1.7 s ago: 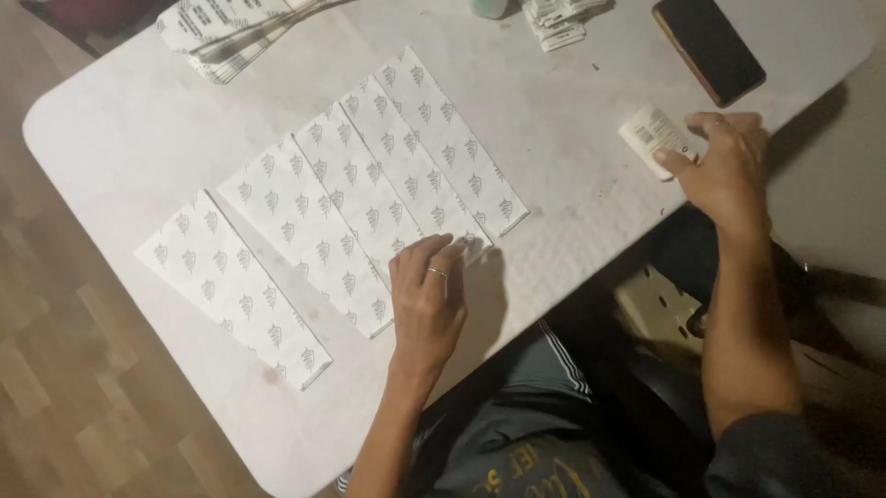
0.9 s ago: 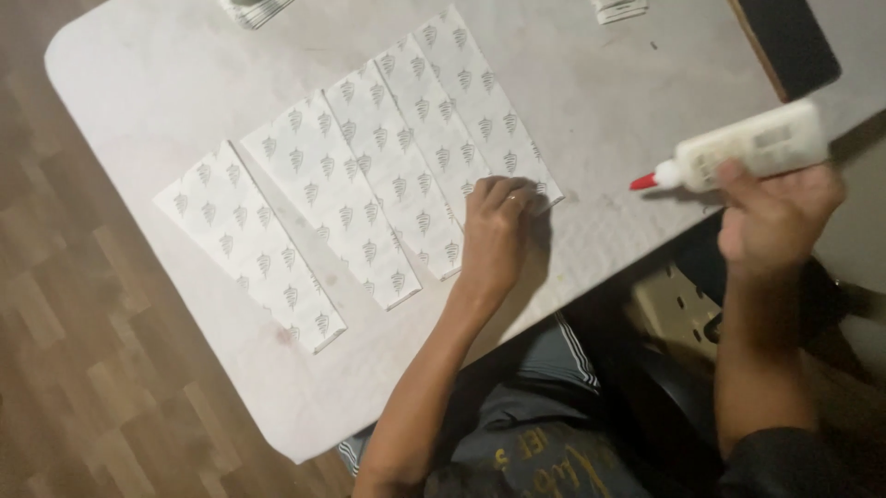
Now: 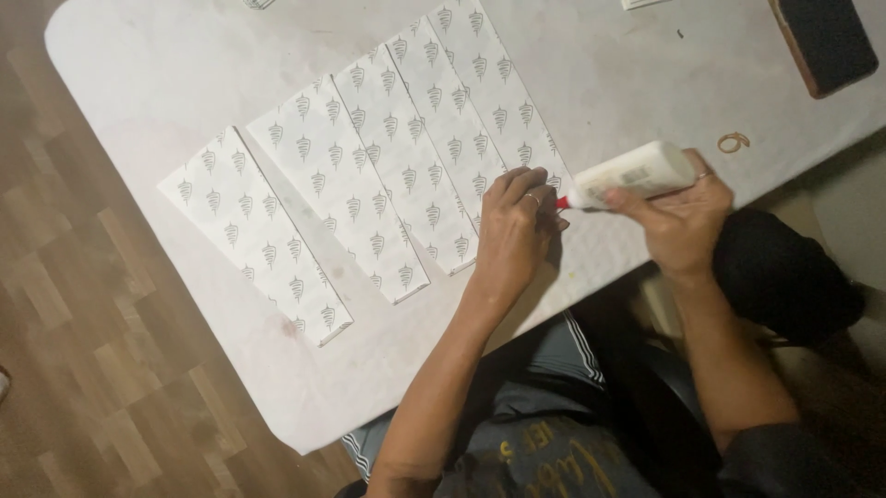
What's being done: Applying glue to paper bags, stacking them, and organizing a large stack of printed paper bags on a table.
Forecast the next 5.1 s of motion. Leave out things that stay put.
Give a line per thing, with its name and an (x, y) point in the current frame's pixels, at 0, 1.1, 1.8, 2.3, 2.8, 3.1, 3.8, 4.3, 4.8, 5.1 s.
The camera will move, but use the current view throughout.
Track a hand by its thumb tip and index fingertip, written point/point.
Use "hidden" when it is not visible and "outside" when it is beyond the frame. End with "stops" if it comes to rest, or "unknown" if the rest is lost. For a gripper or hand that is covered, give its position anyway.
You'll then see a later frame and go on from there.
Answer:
white glue bottle with red tip: (634, 177) (674, 159) (562, 211) (572, 209) (610, 190) (536, 222) (541, 224) (541, 222) (453, 262) (421, 279)
left hand: (561, 220)/(552, 194) (531, 203)/(548, 189) (514, 251)/(501, 225) (492, 236)/(499, 226) (477, 234)/(480, 226) (445, 270)/(448, 265) (457, 267)/(448, 256) (427, 268)/(445, 271) (397, 307)/(391, 300) (410, 313)/(391, 294)
right hand: (605, 191)/(638, 170) (654, 167)/(700, 150) (544, 232)/(575, 207) (557, 221)/(578, 200) (597, 197)/(629, 178) (517, 241)/(548, 214) (525, 238)/(555, 209) (534, 229)/(548, 208) (442, 282)/(462, 250) (421, 300)/(436, 268)

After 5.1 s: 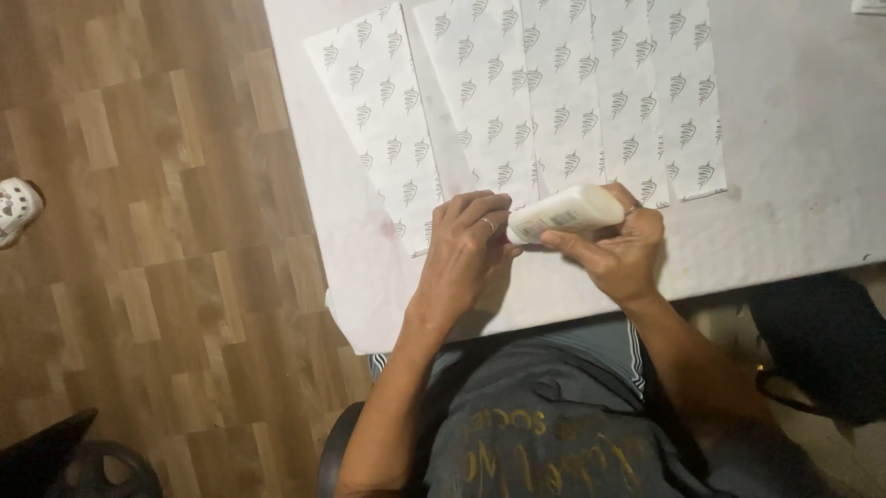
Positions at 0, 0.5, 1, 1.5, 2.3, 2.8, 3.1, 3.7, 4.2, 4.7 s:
white glue bottle with red tip: (566, 214) (586, 214) (630, 204) (505, 211) (519, 210) (483, 223) (741, 160) (846, 183) stops
patterned white paper bag: (687, 91) (687, 91) (687, 91) (687, 91) (687, 91) (687, 91) (687, 91) (694, 64) stops
left hand: (519, 250)/(509, 224) (508, 223)/(512, 221) (449, 224)/(452, 214) (418, 240)/(422, 234) (424, 247)/(421, 235) (411, 239)/(422, 234) (423, 237)/(430, 225) (681, 198)/(707, 184) (692, 190)/(701, 186) (688, 192)/(693, 188)
right hand: (543, 239)/(571, 212) (556, 231)/(583, 206) (613, 215)/(644, 189) (486, 230)/(512, 200) (501, 228)/(525, 198) (460, 245)/(484, 219) (749, 157)/(782, 143) (743, 196)/(744, 179) (747, 176)/(739, 175) (742, 178)/(735, 177)

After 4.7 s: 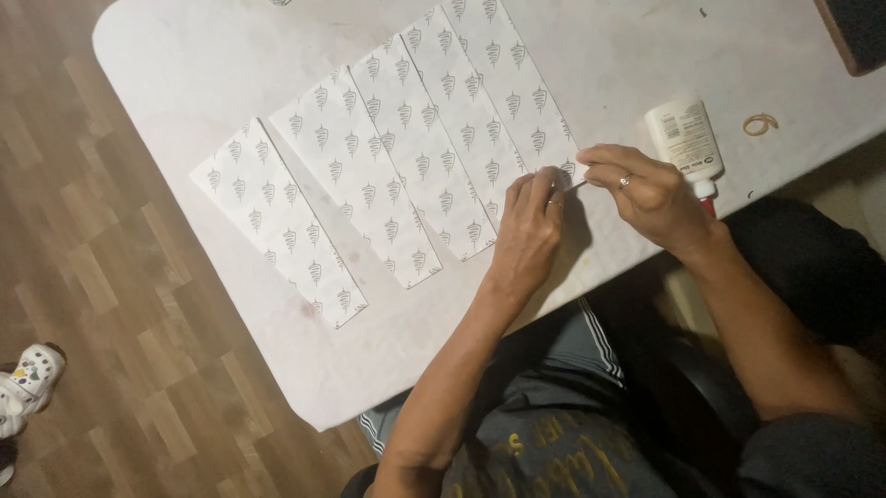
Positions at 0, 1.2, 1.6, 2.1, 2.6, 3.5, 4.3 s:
patterned white paper bag: (468, 113) (468, 113) (468, 113) (473, 122) (473, 122) (472, 122) (476, 134)
left hand: (555, 197)/(559, 191) (565, 187)/(545, 173) (544, 202)/(542, 188) (513, 232)/(510, 227) (509, 221)/(507, 225) (512, 221)/(507, 218) (466, 261)/(466, 261)
right hand: (587, 173)/(582, 174) (581, 165)/(583, 156) (593, 158)/(585, 155) (535, 211)/(533, 206) (531, 202)/(540, 202) (534, 196)/(536, 193) (488, 240)/(489, 238)

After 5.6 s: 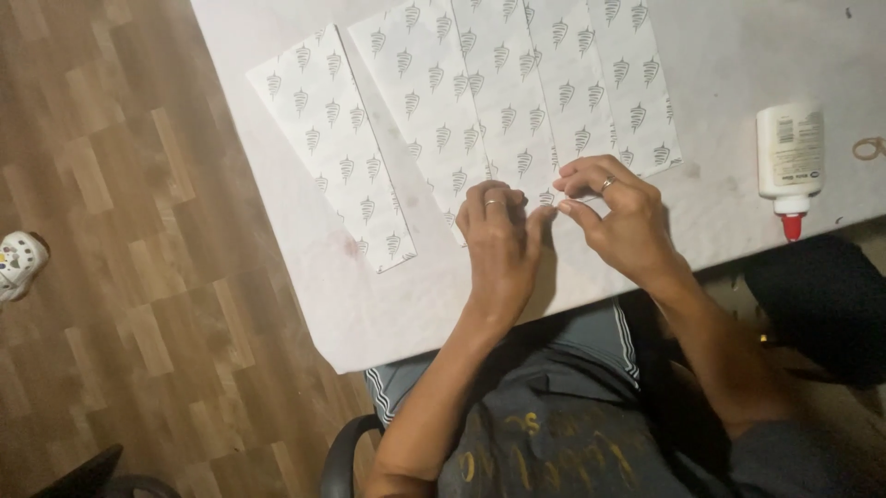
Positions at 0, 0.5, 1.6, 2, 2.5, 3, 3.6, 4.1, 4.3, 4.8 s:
patterned white paper bag: (637, 75) (637, 75) (637, 75) (637, 75) (637, 75) (637, 75) (637, 75) (637, 75) (637, 75) (559, 73)
patterned white paper bag: (574, 86) (574, 86) (574, 86) (574, 86) (574, 86) (574, 86) (574, 86) (574, 86) (574, 86) (508, 103)
patterned white paper bag: (508, 102) (512, 105) (512, 105) (512, 105) (512, 105) (512, 105) (512, 105) (512, 105) (512, 105) (453, 114)
patterned white paper bag: (335, 144) (335, 144) (335, 144) (335, 144) (338, 150) (335, 148) (327, 149) (319, 141) (320, 142) (338, 76)
left hand: (549, 208)/(522, 211) (473, 246)/(471, 239) (455, 231)/(446, 230) (476, 225)/(454, 224) (374, 276)/(364, 263) (367, 268)/(369, 272) (362, 264)/(356, 264) (368, 254)/(342, 238) (345, 262)/(333, 234) (415, 184)/(369, 144)
right hand: (560, 202)/(567, 194) (504, 234)/(504, 219) (481, 225)/(482, 211) (483, 216)/(485, 214) (399, 265)/(389, 256) (389, 253)/(397, 253) (387, 250)/(389, 233) (398, 237)/(394, 232) (444, 210)/(440, 183) (539, 101)/(591, 62)

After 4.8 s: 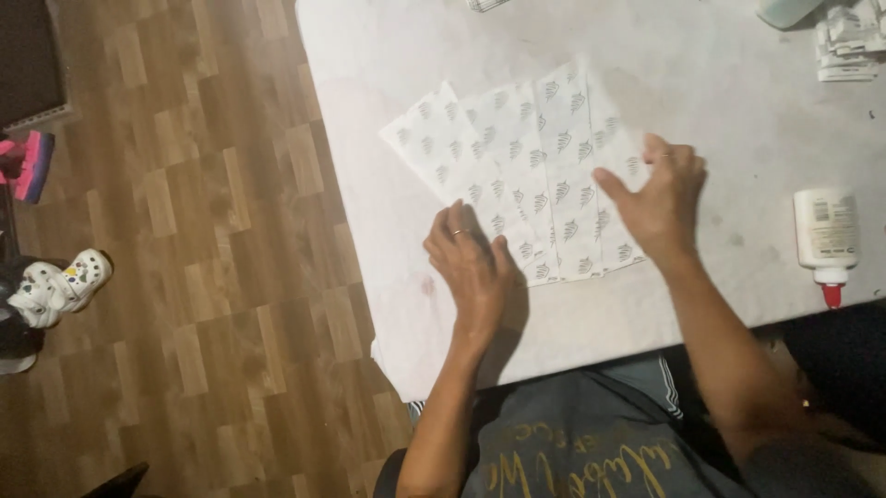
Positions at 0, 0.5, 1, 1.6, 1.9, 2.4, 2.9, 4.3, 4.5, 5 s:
patterned white paper bag: (617, 152) (532, 178) (532, 178) (515, 159) (526, 178) (485, 197) (506, 202) (567, 231) (574, 232) (556, 230)
left hand: (492, 238)/(459, 204) (542, 339)/(544, 315) (551, 382)/(558, 366) (539, 244)/(486, 213) (548, 247)/(490, 220) (470, 205)/(483, 213) (494, 198)/(481, 183) (501, 250)/(473, 209) (507, 249)/(478, 208) (494, 248)/(466, 207)
right hand: (599, 173)/(645, 144) (581, 317)/(575, 307) (666, 346)/(633, 346) (527, 214)/(563, 191) (547, 227)/(570, 153) (582, 218)/(588, 202) (571, 287)/(634, 187) (686, 214)/(693, 208) (695, 229)/(717, 199) (718, 207)/(687, 184)

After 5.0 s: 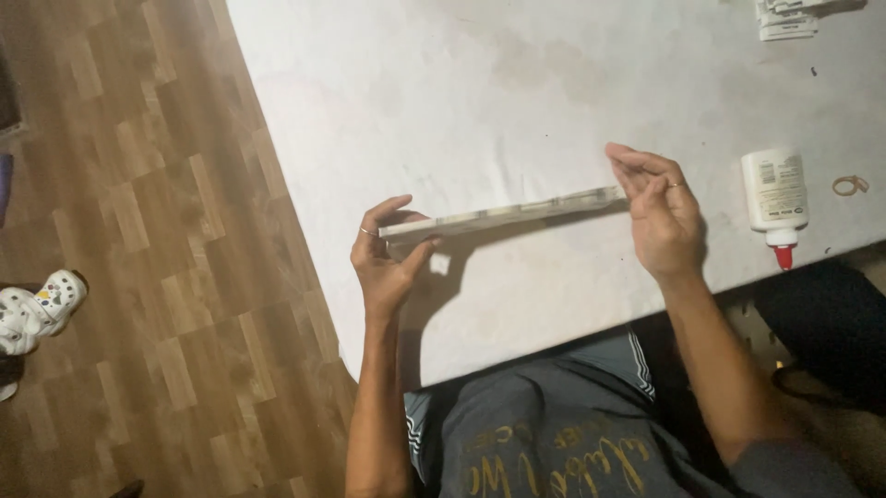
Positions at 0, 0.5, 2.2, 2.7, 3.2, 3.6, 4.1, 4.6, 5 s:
patterned white paper bag: (501, 214) (504, 211) (769, 273) hidden hidden hidden hidden hidden hidden
stack of black-printed paper bags: outside outside outside outside outside (505, 27) (500, 172) (451, 220) (479, 220)
red rubber band: hidden hidden outside outside outside (499, 51) (491, 161) (668, 123) (729, 126)
left hand: (441, 237)/(406, 197) (440, 230)/(419, 205) (519, 94)/(528, 100) outside outside (496, 110)/(449, 66) (490, 250)/(446, 195) (452, 287)/(399, 258) (481, 269)/(433, 247)
right hand: (659, 177)/(628, 157) (601, 205)/(608, 194) (851, 246)/(840, 257) unknown

